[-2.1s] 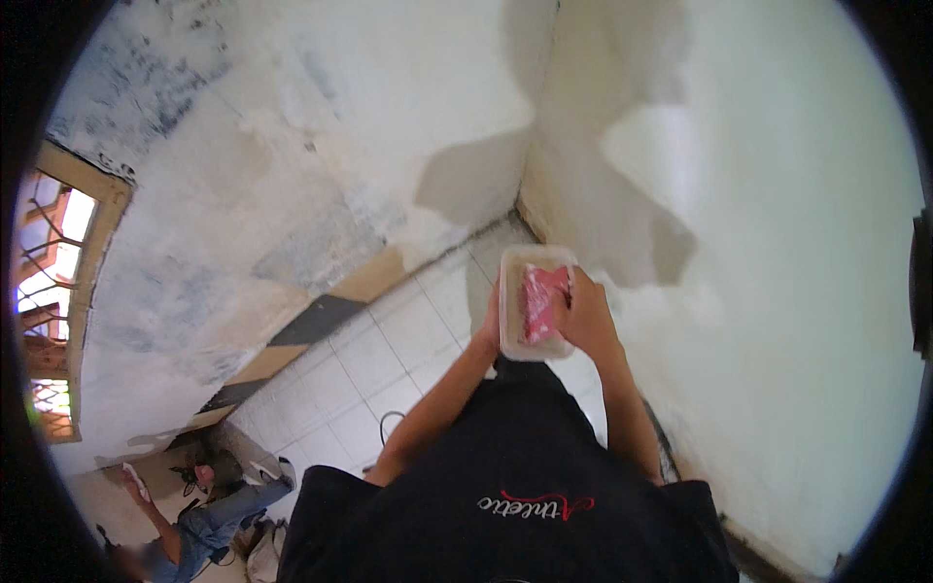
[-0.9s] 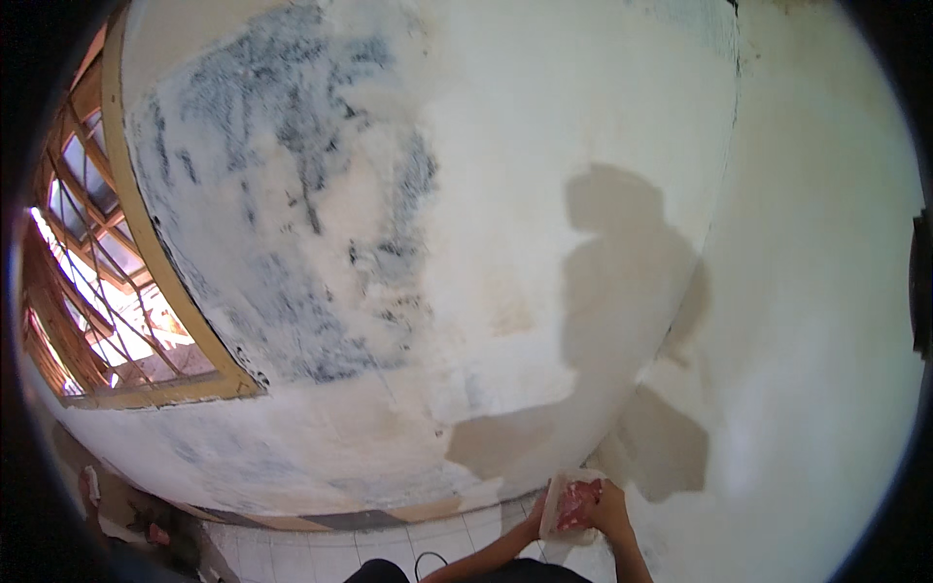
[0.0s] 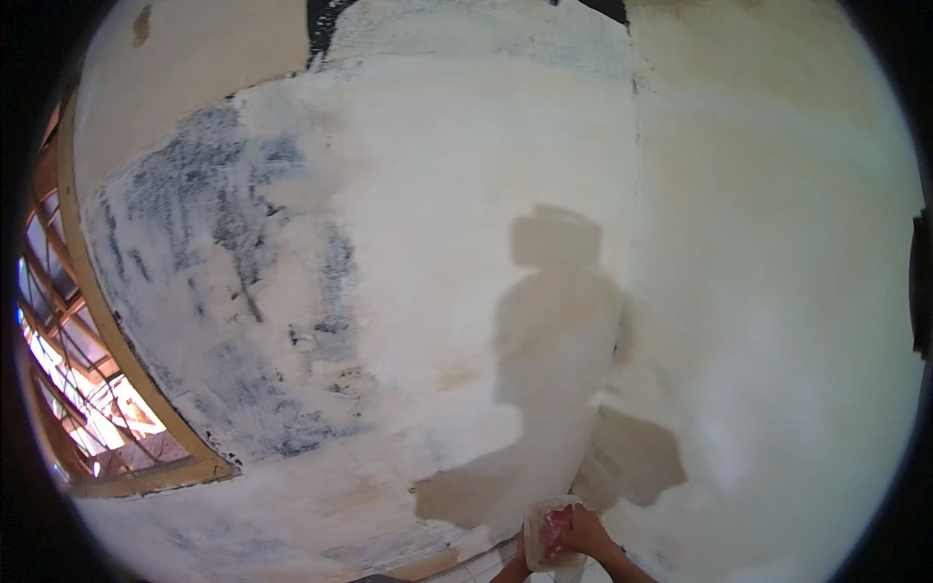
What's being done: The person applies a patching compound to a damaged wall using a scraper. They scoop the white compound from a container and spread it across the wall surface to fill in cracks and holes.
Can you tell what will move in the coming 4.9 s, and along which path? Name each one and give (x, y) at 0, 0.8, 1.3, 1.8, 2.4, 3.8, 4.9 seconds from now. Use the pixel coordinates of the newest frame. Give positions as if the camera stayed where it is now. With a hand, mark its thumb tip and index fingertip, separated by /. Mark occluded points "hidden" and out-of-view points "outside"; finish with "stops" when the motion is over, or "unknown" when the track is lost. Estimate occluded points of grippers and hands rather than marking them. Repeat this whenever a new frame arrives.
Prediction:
clear plastic container of patching compound: (551, 533) (557, 541) (556, 554) (558, 568) outside (525, 565) (530, 560)
red plastic scraper: (555, 532) (562, 539) (563, 548) (560, 566) outside (509, 560) (542, 566)
left hand: (525, 518)/(557, 517) (531, 526)/(560, 522) (532, 536)/(559, 533) (530, 545)/(560, 545) (534, 569)/(559, 568) (506, 533)/(539, 539) (514, 531)/(552, 538)
right hand: (565, 523)/(570, 517) (569, 533)/(575, 527) (571, 544)/(576, 533) (570, 557)/(577, 553) outside/(574, 579) (513, 554)/(530, 548) (551, 565)/(561, 559)

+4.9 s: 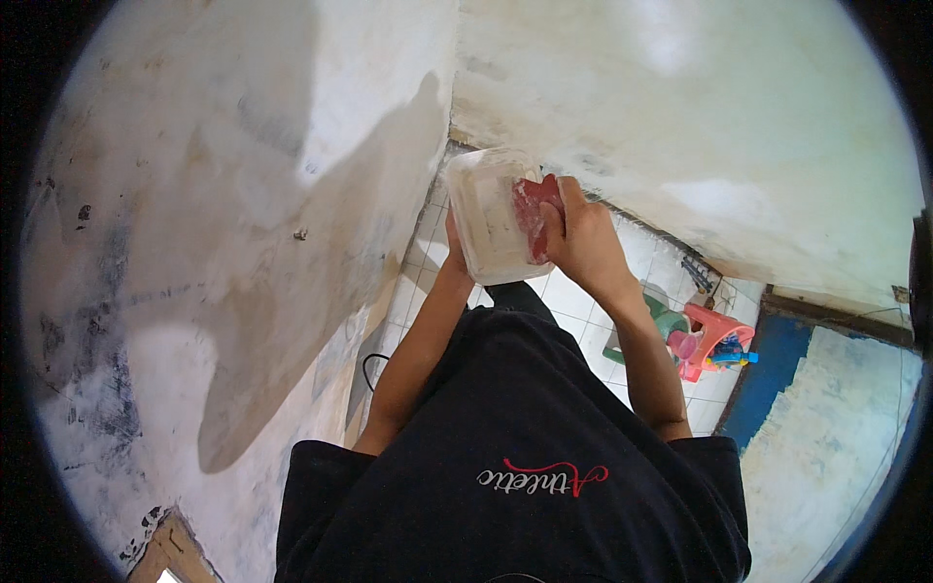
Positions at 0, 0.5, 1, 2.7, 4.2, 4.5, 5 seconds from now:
clear plastic container of patching compound: (500, 216) (521, 213) (526, 212) (546, 214) (528, 229) (515, 234) (501, 240)
red plastic scraper: (538, 216) (548, 218) (557, 214) (564, 214) (541, 224) (520, 230) (508, 232)
left hand: (455, 190)/(505, 174) (479, 191)/(524, 174) (480, 185)/(529, 169) (497, 186)/(545, 172) (485, 194)/(540, 187) (472, 201)/(525, 191) (460, 210)/(506, 198)
right hand: (549, 209)/(556, 193) (557, 206)/(567, 190) (566, 205)/(575, 190) (583, 198)/(592, 185) (550, 208)/(560, 201) (532, 212)/(541, 202) (517, 217)/(523, 205)

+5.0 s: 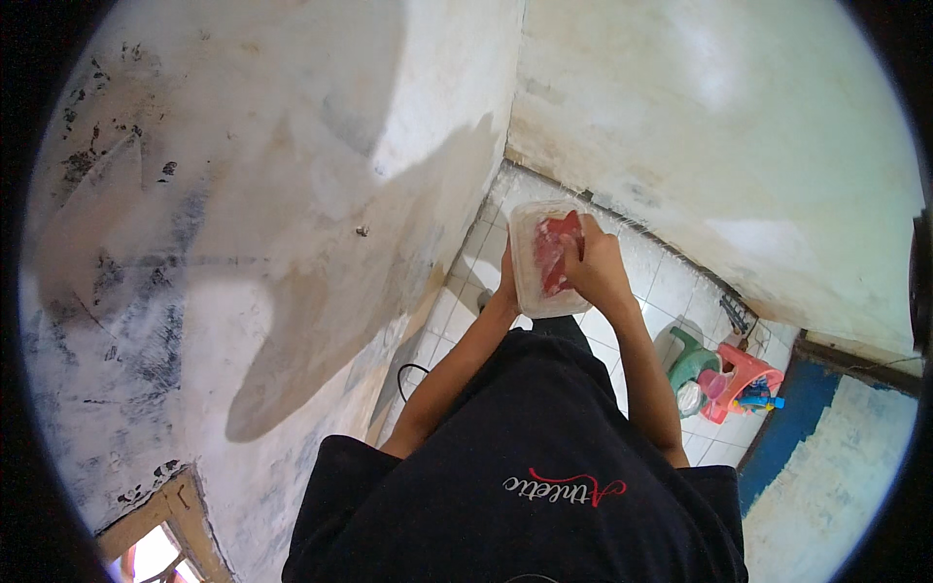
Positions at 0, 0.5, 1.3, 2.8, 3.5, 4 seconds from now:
clear plastic container of patching compound: (550, 259) (539, 248) (500, 238) hidden (530, 264) hidden
red plastic scraper: (557, 252) (541, 246) (521, 219) (326, 204) (387, 122) (426, 202)
left hand: (513, 227)/(557, 220) (497, 220)/(544, 212) (448, 211)/(499, 193) unknown
right hand: (567, 239)/(573, 228) (552, 231)/(559, 222) (550, 209)/(541, 212) (337, 275)/(338, 206) (408, 74)/(397, 98) (462, 171)/(444, 180)

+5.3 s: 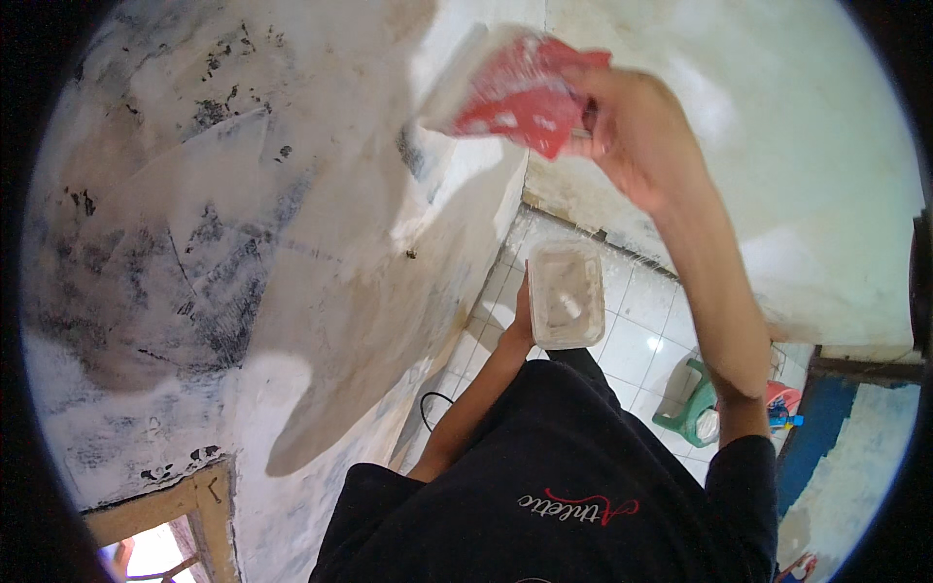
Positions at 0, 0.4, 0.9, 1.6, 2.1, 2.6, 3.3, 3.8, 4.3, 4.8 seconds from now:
red plastic scraper: (518, 95) (455, 176) (508, 194) (434, 213) (459, 191) (457, 224) (580, 283) (587, 282) (525, 211) (420, 194)
right hand: (563, 74)/(538, 84) (469, 140)/(459, 158) (527, 177)/(510, 182) (454, 246)/(447, 209) (467, 170)/(461, 185) (463, 207)/(451, 219) (595, 279)/(598, 264) (607, 275)/(607, 267) (559, 213)/(541, 209) (421, 263)/(428, 210)

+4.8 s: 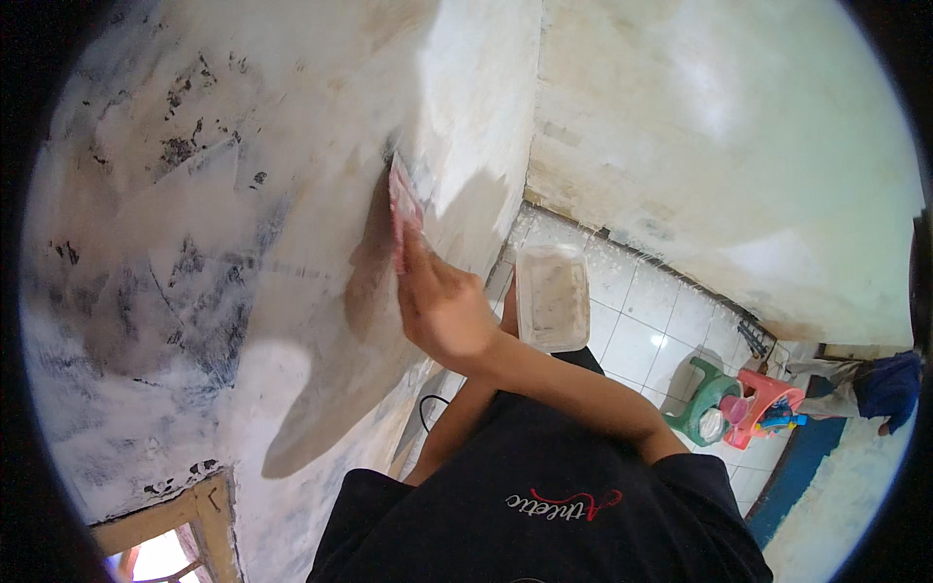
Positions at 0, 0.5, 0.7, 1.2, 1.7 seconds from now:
red plastic scraper: (404, 208) (466, 201) (444, 149) (509, 207) (436, 181)
right hand: (408, 278)/(411, 225) (481, 179)/(474, 196) (466, 112)/(455, 138) (543, 196)/(523, 192) (455, 147)/(443, 162)

